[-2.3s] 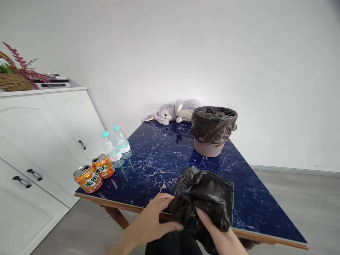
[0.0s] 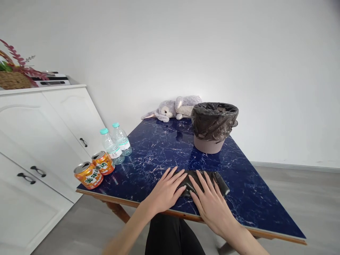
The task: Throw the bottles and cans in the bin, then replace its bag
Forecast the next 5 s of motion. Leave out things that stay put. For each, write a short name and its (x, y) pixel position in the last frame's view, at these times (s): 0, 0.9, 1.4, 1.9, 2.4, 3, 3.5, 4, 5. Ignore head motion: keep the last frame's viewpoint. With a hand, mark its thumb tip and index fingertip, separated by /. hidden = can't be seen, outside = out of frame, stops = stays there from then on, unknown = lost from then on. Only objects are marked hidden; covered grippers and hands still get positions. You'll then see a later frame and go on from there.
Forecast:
folded black trash bag: (205, 183) (226, 171) (223, 174) stops
left hand: (185, 190)/(191, 174) (172, 183)/(171, 170) (171, 182)/(171, 171) stops
right hand: (192, 194)/(189, 176) (228, 177)/(223, 165) (214, 192)/(212, 198) (218, 192)/(218, 200) stops

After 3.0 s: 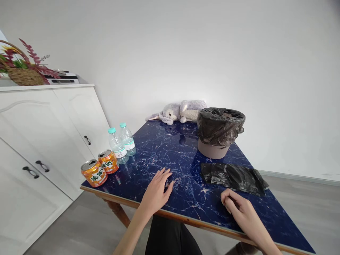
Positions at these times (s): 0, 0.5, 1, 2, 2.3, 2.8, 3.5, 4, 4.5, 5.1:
right hand: (224, 196)/(224, 206) (224, 196)/(224, 206) (224, 196)/(224, 206) (224, 196)/(224, 206) (224, 196)/(223, 206) (224, 196)/(224, 206) (224, 197)/(224, 206) (223, 197)/(224, 206) (223, 196)/(223, 205) (225, 163)/(222, 162)

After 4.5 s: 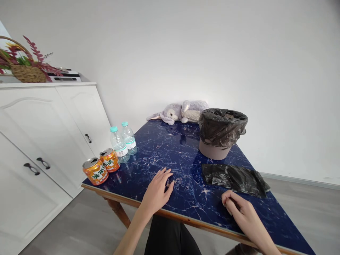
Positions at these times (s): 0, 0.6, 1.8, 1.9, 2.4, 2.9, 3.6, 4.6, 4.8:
gray-pink plastic bin: (219, 136) (219, 136) (189, 146) (185, 150) (187, 159) stops
translucent black bin liner: (223, 127) (223, 127) (190, 138) (186, 142) (188, 151) (190, 149) stops
clear bottle with teal cap: (129, 138) (129, 138) (129, 138) (129, 138) (129, 138) (129, 138) (129, 138) (154, 95) (196, 99)
left hand: (174, 183)/(175, 174) (174, 183)/(175, 175) (172, 183)/(173, 173) (170, 181)/(169, 168) (164, 176)/(162, 163) (150, 174)/(151, 163) (111, 151)/(94, 137) (144, 86)/(138, 70) (178, 87)/(180, 52)
right hand: (225, 197)/(225, 206) (227, 164)/(225, 163) (197, 136)/(201, 133) (196, 142)/(199, 137) (204, 157)/(204, 148) (218, 187)/(217, 187) (216, 192)/(213, 192) (214, 190)/(211, 191) (214, 190)/(211, 192)

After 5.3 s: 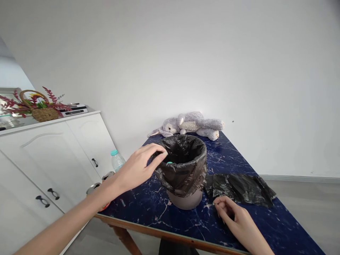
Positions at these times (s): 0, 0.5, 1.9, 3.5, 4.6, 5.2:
clear bottle with teal cap: (119, 164) (121, 169) (189, 161) hidden hidden hidden
orange soda can: (98, 194) (98, 194) (98, 194) (99, 198) (172, 157) (172, 157)
left hand: (165, 154)/(168, 154) (121, 151)/(118, 149) (129, 153)/(125, 147) (102, 195)/(101, 182) (156, 143)/(159, 135) (150, 171)/(155, 175)

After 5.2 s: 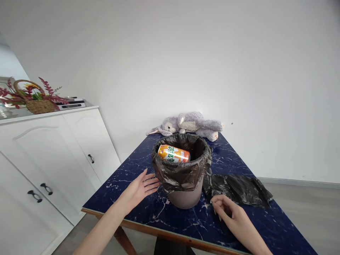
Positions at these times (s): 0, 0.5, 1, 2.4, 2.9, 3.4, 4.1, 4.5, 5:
translucent black bin liner: (182, 166) (178, 166) (176, 155) (177, 174) (179, 156) (179, 143) (176, 139) (176, 144) (169, 143)
left hand: (149, 169)/(154, 173) (146, 147)/(149, 149) (134, 132)/(127, 124) (143, 196)/(147, 187) (139, 142)/(145, 139) unknown
right hand: (213, 201)/(210, 201) (209, 145)/(211, 145) (224, 125)/(227, 120) (217, 199)/(210, 189) (218, 131)/(206, 130) (196, 92)/(197, 106) (182, 126)/(173, 116) (188, 111)/(192, 116) (164, 138)/(163, 127)

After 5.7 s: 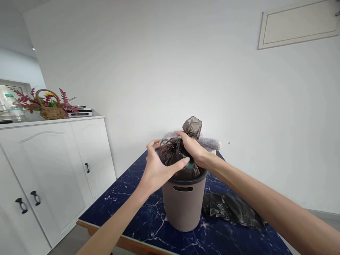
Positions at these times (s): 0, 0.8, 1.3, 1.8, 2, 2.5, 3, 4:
translucent black bin liner: (181, 156) (183, 160) (183, 160) (180, 162) (181, 162) (179, 164) (178, 165) (177, 168)
left hand: (183, 159)/(161, 142) (174, 148)/(173, 157) (172, 151)/(174, 158) (168, 148)/(170, 158) (168, 142)/(180, 153) (175, 141)/(178, 148) (165, 143)/(167, 146) (151, 155)/(155, 156)
right hand: (174, 130)/(169, 137) (176, 142)/(178, 157) (196, 147)/(184, 143) (189, 145)/(175, 147) (187, 145)/(176, 147) (185, 148)/(175, 153) (191, 155)/(177, 160) (176, 164)/(177, 167)

